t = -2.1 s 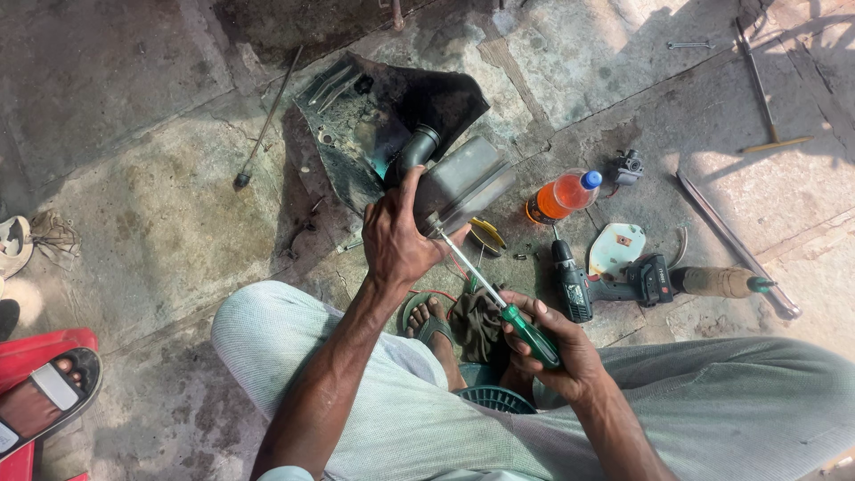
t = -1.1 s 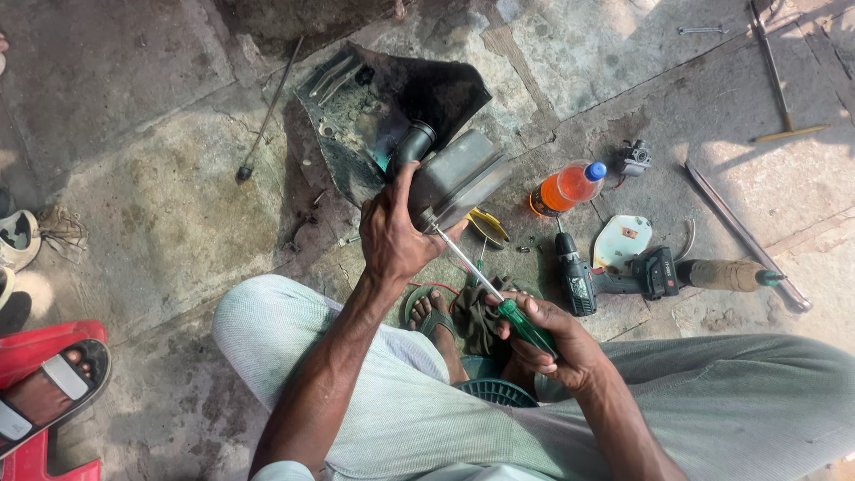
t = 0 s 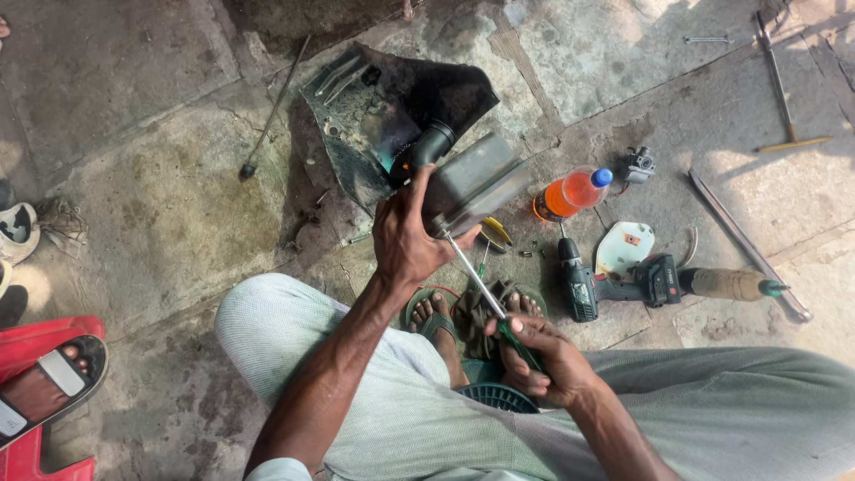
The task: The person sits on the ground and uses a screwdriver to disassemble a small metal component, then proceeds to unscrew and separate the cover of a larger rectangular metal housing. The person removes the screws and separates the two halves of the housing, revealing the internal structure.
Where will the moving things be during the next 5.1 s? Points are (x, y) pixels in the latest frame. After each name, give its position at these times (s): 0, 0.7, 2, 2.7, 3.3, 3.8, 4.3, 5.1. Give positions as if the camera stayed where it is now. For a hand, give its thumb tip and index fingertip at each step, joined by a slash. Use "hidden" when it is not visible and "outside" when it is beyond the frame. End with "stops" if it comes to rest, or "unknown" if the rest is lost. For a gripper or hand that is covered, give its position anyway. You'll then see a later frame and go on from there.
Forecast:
large green-handled screwdriver: (497, 310) (508, 291) (495, 286) (508, 296) (503, 293) (507, 274) (506, 294) (508, 283)
dark air filter housing body with hose: (450, 187) (441, 181) (424, 174) (434, 176) (426, 179) (432, 182) (435, 187) (441, 174)
dark ribbed housing cover: (489, 194) (475, 188) (457, 180) (468, 185) (460, 188) (462, 188) (466, 193) (473, 178)
left hand: (477, 230)/(430, 164) (470, 221)/(414, 159) (450, 216)/(388, 159) (462, 222)/(402, 162) (458, 223)/(397, 165) (461, 220)/(401, 164) (460, 222)/(405, 163) (462, 214)/(407, 155)
right hand: (513, 321)/(489, 327) (502, 330)/(498, 306) (521, 282)/(499, 291) (537, 309)/(504, 289) (537, 308)/(515, 285) (527, 315)/(529, 272) (531, 324)/(529, 286) (536, 297)/(530, 281)

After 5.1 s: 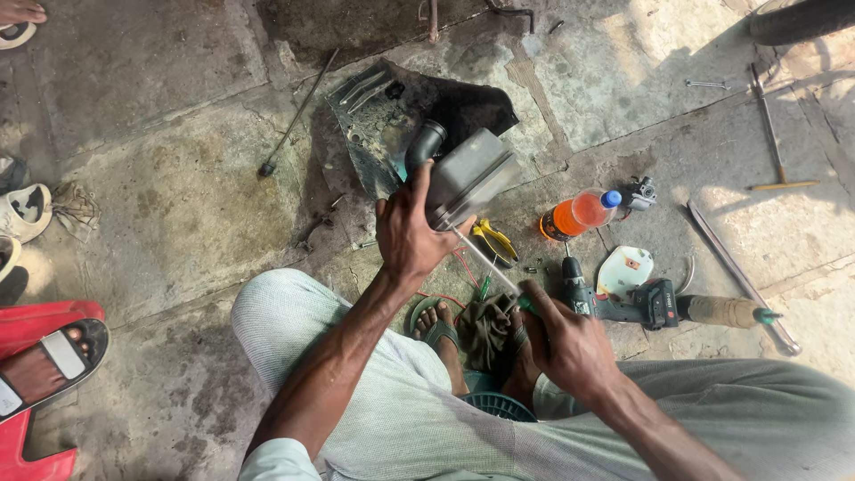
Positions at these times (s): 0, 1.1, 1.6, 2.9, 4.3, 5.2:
large green-handled screwdriver: (513, 287) (499, 296) (501, 307) (504, 289) hidden hidden
dark air filter housing body with hose: (454, 179) (452, 195) (459, 186) (450, 181) (446, 212) (425, 197)
dark ribbed housing cover: (485, 184) (483, 203) (490, 195) (482, 187) (485, 214) (456, 206)
small metal screw: hidden (446, 221) (449, 230) (448, 221) (460, 241) hidden
left hand: (472, 218)/(423, 159) (469, 234)/(422, 170) (474, 224)/(428, 165) (468, 223)/(420, 159) (445, 240)/(442, 179) (456, 226)/(405, 170)
right hand: (541, 302)/(534, 287) (506, 314)/(502, 296) (526, 309)/(497, 310) (521, 294)/(515, 282) (459, 240)/(458, 245) (534, 277)/(542, 284)

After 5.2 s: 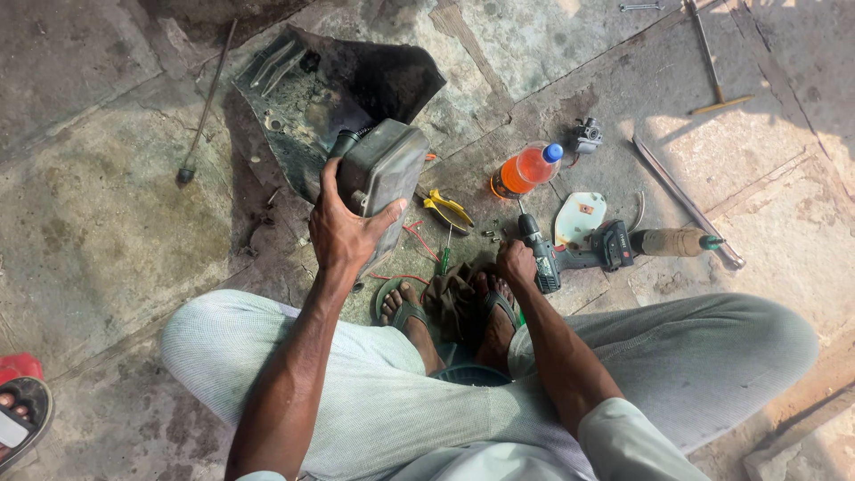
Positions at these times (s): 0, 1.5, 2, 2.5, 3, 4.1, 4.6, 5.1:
dark air filter housing body with hose: (366, 180) (384, 205) (351, 197) (334, 198) (330, 205) (350, 206) (317, 204) (128, 235)
dark ribbed housing cover: (397, 187) (453, 203) (490, 213) (478, 184) (450, 132) stops
dark foam filter pad: hidden (398, 199) (346, 187) (331, 189) (329, 197) (349, 196) (314, 195) (117, 226)
left hand: (404, 206)/(339, 154) (346, 186)/(392, 182) (282, 197)/(337, 168) (264, 202)/(318, 166) (270, 210)/(313, 186) (283, 207)/(332, 181) (245, 218)/(286, 184) (41, 304)/(60, 246)
right hand: (502, 239)/(511, 245) (434, 226)/(455, 171) (496, 201)/(478, 203) (488, 174)/(473, 174) (370, 264)/(365, 223) (404, 224)/(401, 214) (419, 206)/(408, 208) (333, 245)/(329, 242)

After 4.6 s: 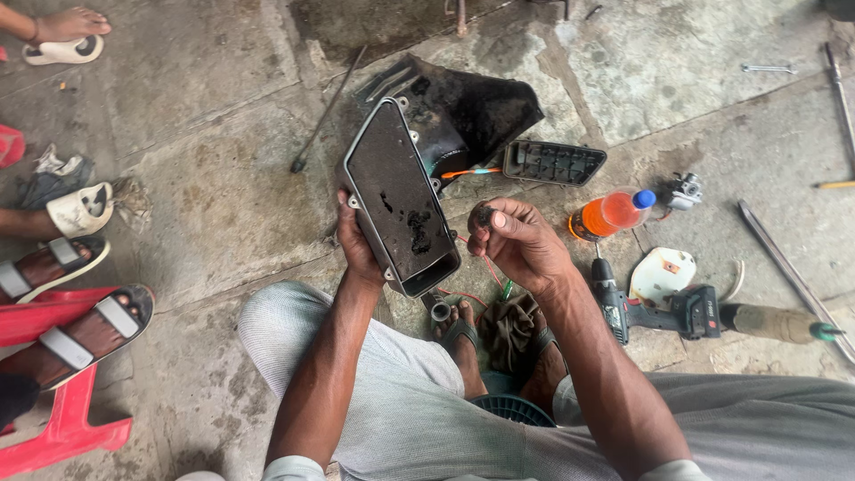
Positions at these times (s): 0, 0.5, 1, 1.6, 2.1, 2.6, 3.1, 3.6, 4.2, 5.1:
dark air filter housing body with hose: (399, 199) (247, 192) (252, 186) (182, 189) (305, 251) (275, 274) (244, 293) (308, 358) (284, 356) (300, 353)
dark foam filter pad: (398, 191) (235, 187) (233, 184) (189, 180) (242, 236) (280, 276) stops
left hand: (338, 198)/(377, 176) (176, 232)/(198, 190) (185, 236)/(212, 189) (124, 155)/(164, 134) (330, 246)/(281, 231) (285, 261)/(267, 263) (199, 316)/(221, 285) (327, 339)/(279, 361) (305, 340)/(267, 367) (319, 337)/(283, 358)
right hand: (498, 216)/(486, 216) (404, 239)/(400, 237) (383, 237)/(385, 233) (429, 217)/(421, 217) (480, 220)/(474, 219) (492, 221)/(488, 218) (502, 218)/(499, 214) (500, 218)/(499, 213) (496, 224)/(496, 217) (500, 222)/(504, 214)

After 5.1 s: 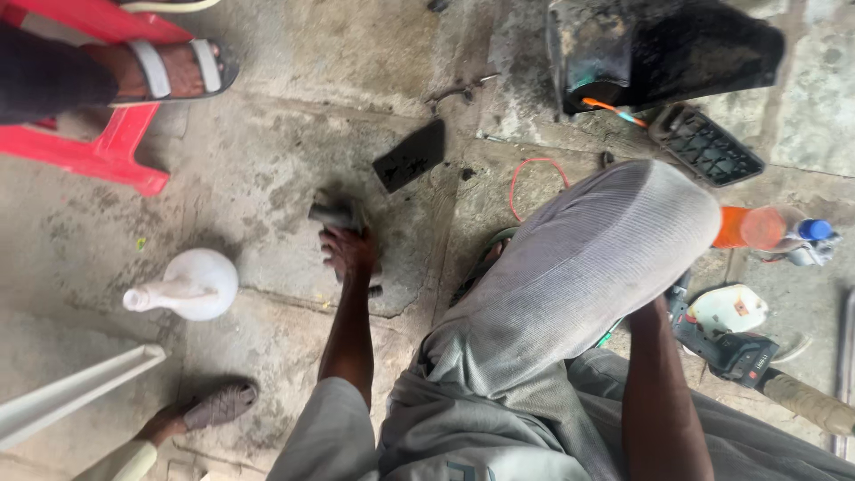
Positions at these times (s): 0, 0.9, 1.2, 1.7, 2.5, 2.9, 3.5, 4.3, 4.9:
dark air filter housing body with hose: (343, 230) (386, 198) (387, 175) (403, 196) (385, 51) (567, 15) outside outside outside
left hand: (368, 226)/(325, 225) (350, 203)/(390, 179) (339, 178)/(391, 146) (356, 201)/(403, 175) (292, 140)/outside (408, 96)/outside outside outside (773, 302)/(799, 283)
right hand: (617, 228)/(622, 222) (626, 228)/(634, 221) (613, 240)/(623, 231) (561, 269)/(575, 259) (590, 281)/(585, 271) (792, 321)/(778, 285) outside outside outside

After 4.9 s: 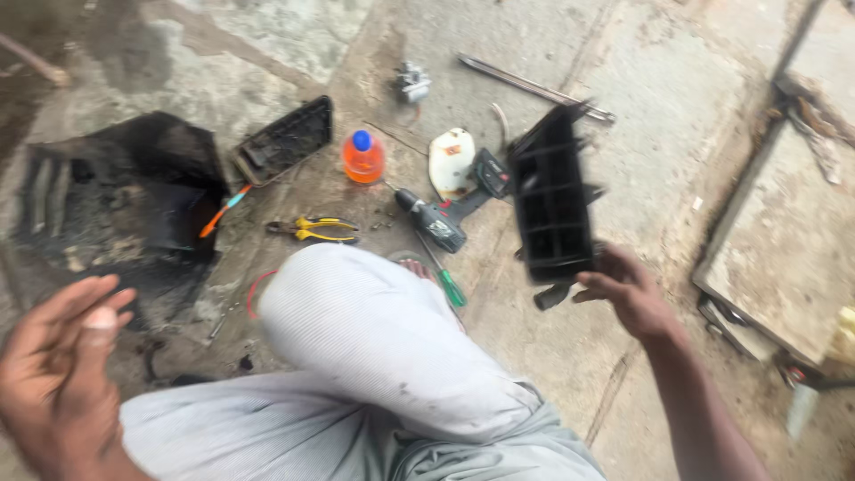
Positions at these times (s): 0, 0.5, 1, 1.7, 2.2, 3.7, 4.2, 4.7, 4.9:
dark air filter housing body with hose: (554, 198) (528, 252) hidden hidden hidden hidden hidden hidden hidden
dirty brown rag: hidden hidden hidden (298, 355) outside (186, 396) (102, 438) (163, 408) (192, 410)
left hand: (108, 312)/(93, 287) outside outside outside (228, 320)/(228, 294) (247, 321)/(230, 290) (208, 342)/(223, 311) (236, 337)/(256, 297) (280, 334)/(311, 296)
right hand: (581, 276)/(575, 245) (537, 294)/(541, 282) (410, 235)/(410, 211) (299, 279)/(301, 270) (251, 267)/(267, 271) (296, 318)/(275, 293) (247, 457)/(187, 373) (284, 408)/(231, 351) (304, 362)/(226, 329)

